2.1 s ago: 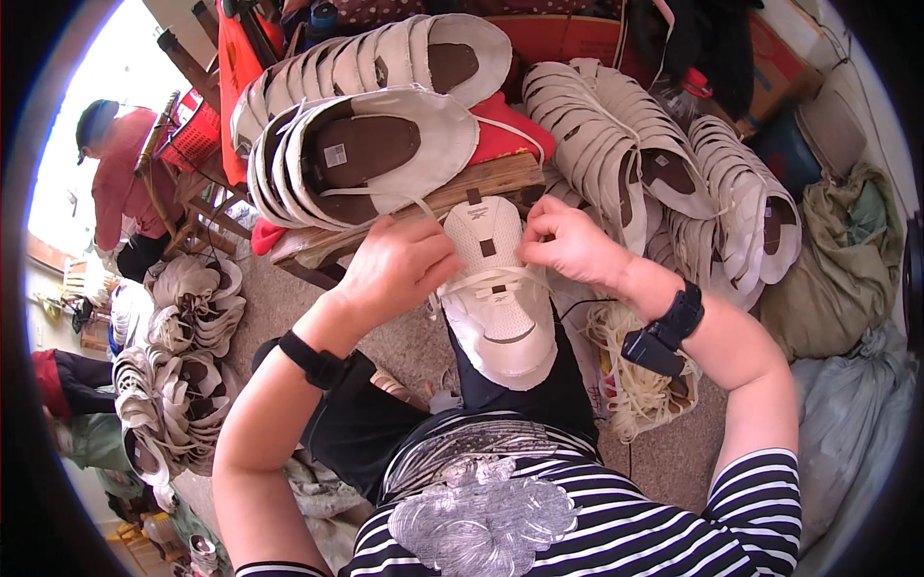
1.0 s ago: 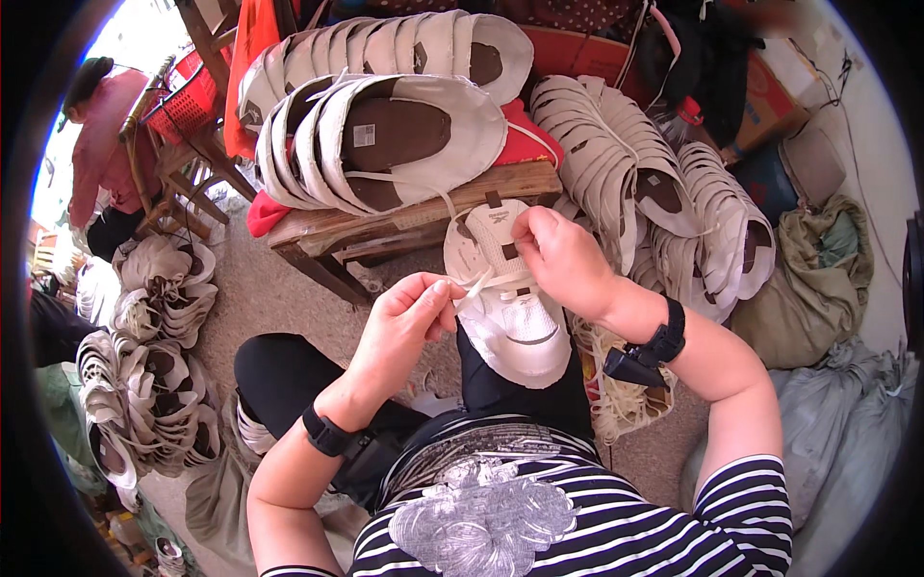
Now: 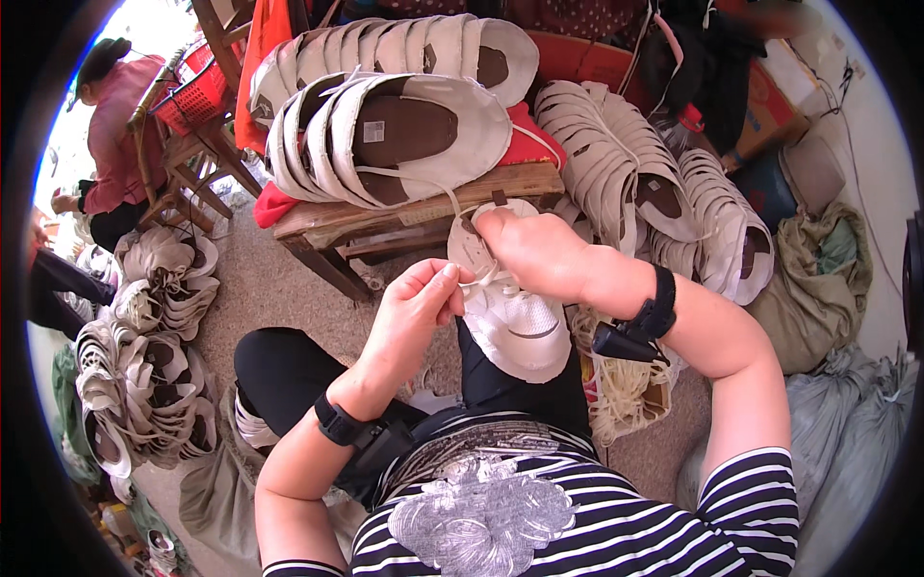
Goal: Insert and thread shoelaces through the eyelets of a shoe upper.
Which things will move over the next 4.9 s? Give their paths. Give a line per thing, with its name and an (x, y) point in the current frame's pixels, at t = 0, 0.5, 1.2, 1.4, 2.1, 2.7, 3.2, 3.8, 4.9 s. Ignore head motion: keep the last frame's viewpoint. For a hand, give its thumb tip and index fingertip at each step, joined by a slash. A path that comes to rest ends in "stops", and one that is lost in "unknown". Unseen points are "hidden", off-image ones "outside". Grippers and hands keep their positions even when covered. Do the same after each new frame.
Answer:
beige shoe upper: (511, 296) (515, 294) (508, 299) (511, 288) (511, 288) (530, 277) (532, 285) (525, 291) (522, 289)
cream shoelace: (488, 278) (490, 275) (481, 277) (490, 276) (513, 275) (537, 274) (527, 274) (519, 277) (516, 268)
left hand: (451, 266)/(471, 277) (444, 268)/(447, 258) (446, 275)/(448, 269) (448, 264)/(449, 258) (459, 271)/(457, 262) (499, 258)/(495, 253) (496, 255)/(494, 249) (492, 257)/(486, 253) (347, 221)/(343, 219)
right hand: (503, 246)/(495, 226) (512, 252)/(513, 242) (487, 249)/(481, 225) (498, 232)/(491, 208) (459, 383)/(456, 373) (488, 399)/(487, 386) (539, 248)/(545, 239) (540, 256)/(544, 247) (690, 232)/(696, 234)

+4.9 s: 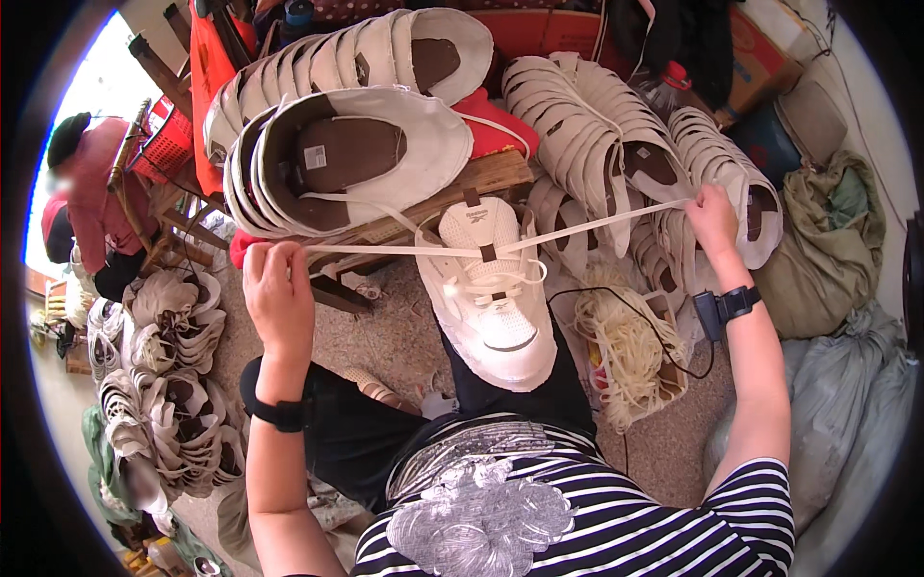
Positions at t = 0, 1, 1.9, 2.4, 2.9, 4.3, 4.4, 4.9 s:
left hand: (310, 254)/(305, 253) (435, 295)/(442, 285) (359, 282)/(357, 276) (434, 266)/(431, 250) (384, 270)/(394, 281) (215, 322)/(222, 303) (205, 325)/(208, 306) (318, 305)/(319, 288)
right hand: (685, 201)/(693, 203) (552, 210)/(547, 202) (548, 216)/(545, 221) (495, 267)/(497, 265) (526, 233)/(526, 231) (530, 240)/(532, 243) (575, 232)/(571, 237) (624, 276)/(618, 281)

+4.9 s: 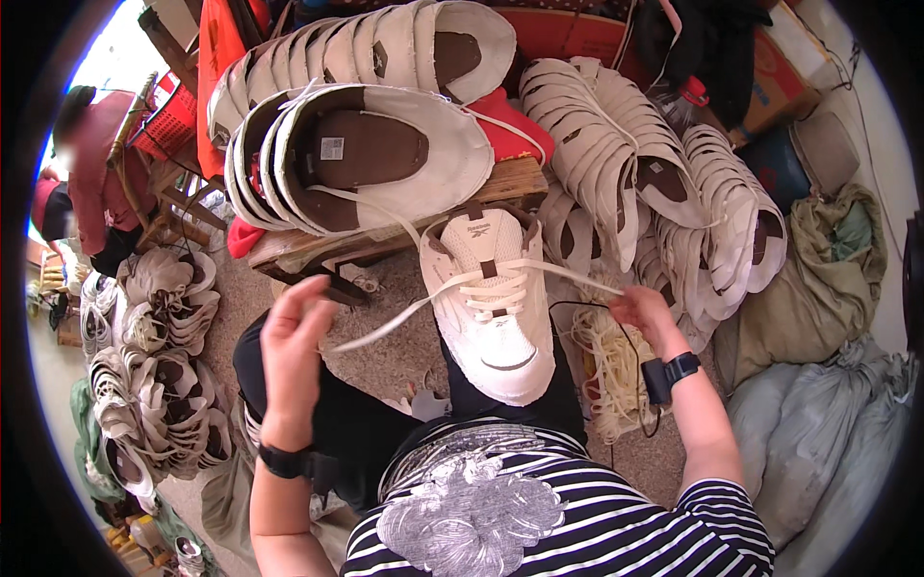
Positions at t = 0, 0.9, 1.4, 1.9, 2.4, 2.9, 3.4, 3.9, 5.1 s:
cream shoelace: (492, 286) (495, 287) (494, 288) (493, 286) (495, 285) (483, 302) (515, 295) (495, 276) (495, 281)
left hand: (319, 301)/(321, 283) (441, 280)/(450, 299) (446, 280)/(440, 301) (433, 284)/(440, 259) (460, 266)/(451, 267) (471, 179)/(481, 187) (499, 248)/(504, 234) (358, 248)/(362, 271) (435, 262)/(425, 266)
right hand: (628, 290)/(622, 294) (542, 256)/(541, 256) (544, 267)/(537, 240) (544, 258)/(538, 241) (518, 256)/(524, 256) (498, 242)/(491, 265) (477, 208)/(475, 205) (575, 197)/(570, 172) (544, 245)/(537, 229)

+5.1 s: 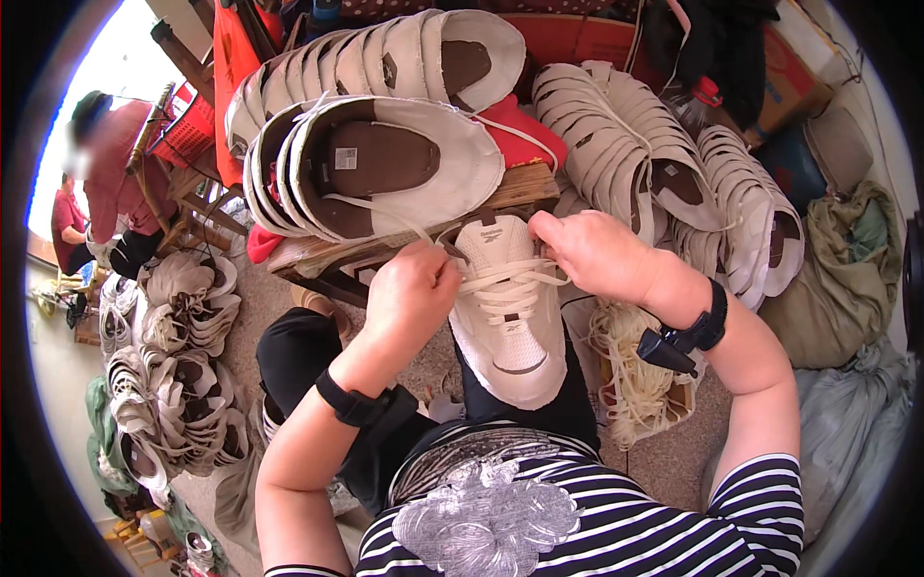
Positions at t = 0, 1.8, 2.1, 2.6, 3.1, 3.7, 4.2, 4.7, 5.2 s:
beige shoe upper: (508, 310) (552, 317) (617, 230) (535, 209) (472, 216) (386, 187) (399, 168) (313, 177) (347, 150)
cream shoelace: (505, 286) (569, 337) (609, 257) hidden hidden hidden hidden hidden hidden
stack of nested beige shoe uppers: (367, 167) (367, 167) (367, 167) (357, 170) (341, 169) (313, 174) (341, 176) (305, 194) (292, 169)
left hand: (447, 267)/(437, 271) (516, 312)/(482, 231) (465, 270)/(471, 242) (435, 240)/(427, 234) (423, 235)/(420, 222) (292, 229)/(257, 204) (305, 191)/(257, 177) (288, 234)/(240, 200) (285, 232)/(228, 199)
right hand: (554, 250)/(546, 233) (636, 201)/(572, 207) (767, 187)/(670, 157) (573, 186)/(509, 169) (482, 207)/(447, 214) (412, 208)/(405, 191) (434, 162)/(443, 156) (334, 221)/(332, 199) (311, 222)/(330, 206)

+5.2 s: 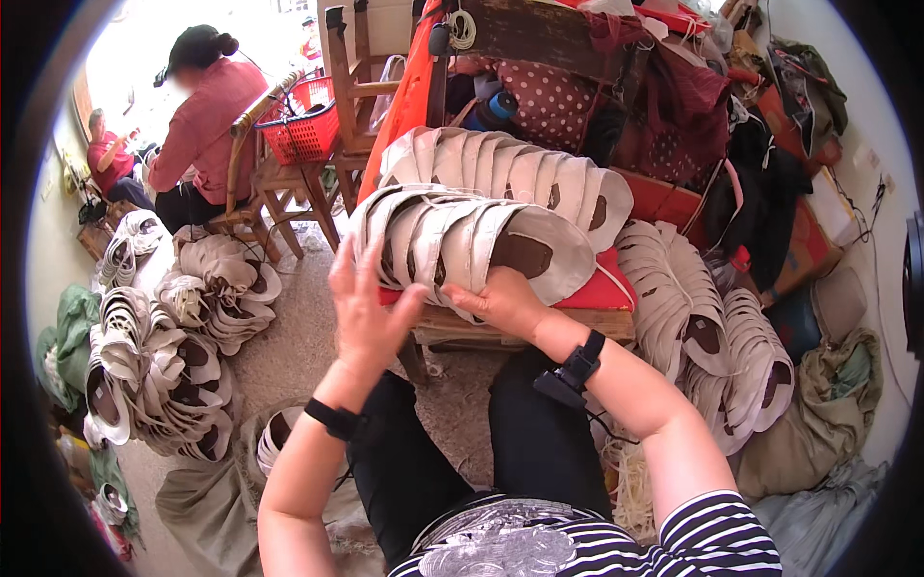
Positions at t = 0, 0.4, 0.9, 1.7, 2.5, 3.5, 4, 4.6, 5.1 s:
beige shoe upper: hidden hidden hidden (286, 443) (240, 420) (452, 423) (535, 455) (535, 455) hidden
beige shoe upper: hidden hidden hidden hidden (288, 393) (590, 409) (585, 391) (563, 418) (568, 411)
left hand: (411, 291)/(374, 236) (467, 302)/(431, 236) (411, 322)/(380, 264) (288, 462)/(283, 463) (245, 448)/(247, 445) (399, 394)/(411, 385) (491, 382)/(487, 359) (557, 375)/(547, 347) (535, 460)/(531, 453)
right hand: (445, 294)/(451, 285) (544, 295)/(540, 290) (566, 267)/(577, 264) (643, 269)/(641, 259) (658, 279)/(653, 273) (625, 360)/(602, 345) (619, 339)/(606, 348) (596, 337)/(577, 360) (593, 445)/(600, 439)

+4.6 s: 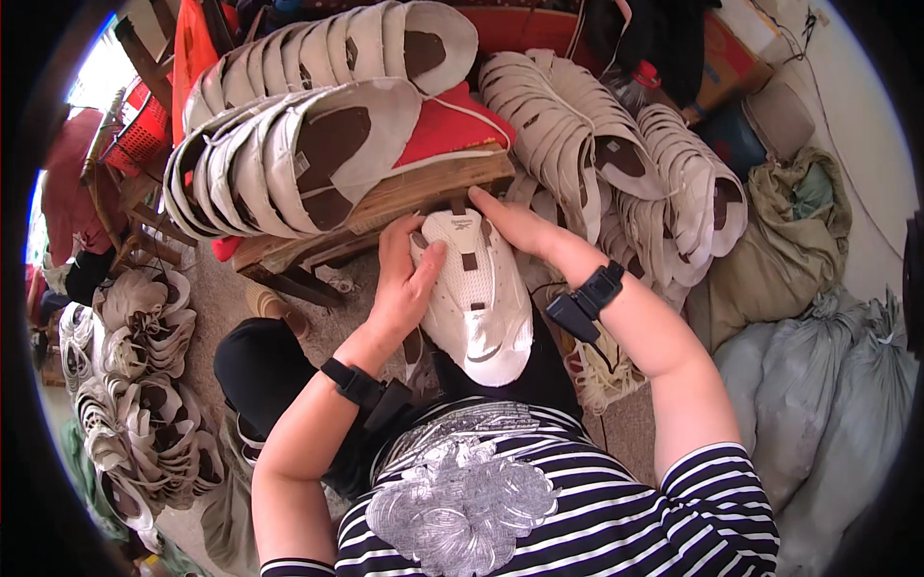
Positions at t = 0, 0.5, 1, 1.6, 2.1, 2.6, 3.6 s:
beige shoe upper: (474, 293) (467, 285) (459, 280) stops
cream shoelace: hidden hidden hidden hidden (583, 295) (551, 222) (598, 294)
left hand: (436, 249)/(418, 221) (451, 353)/(445, 346) (475, 410)/(482, 403) (457, 351)/(459, 345) (502, 311)/(503, 264) (479, 310)/(490, 319) (464, 331)/(468, 320)
right hand: (475, 190)/(471, 222) (509, 319)/(516, 309) (539, 329)/(540, 338) (583, 286)/(590, 293) (570, 241)/(561, 249) (624, 173)/(603, 176) (724, 159)/(714, 148)

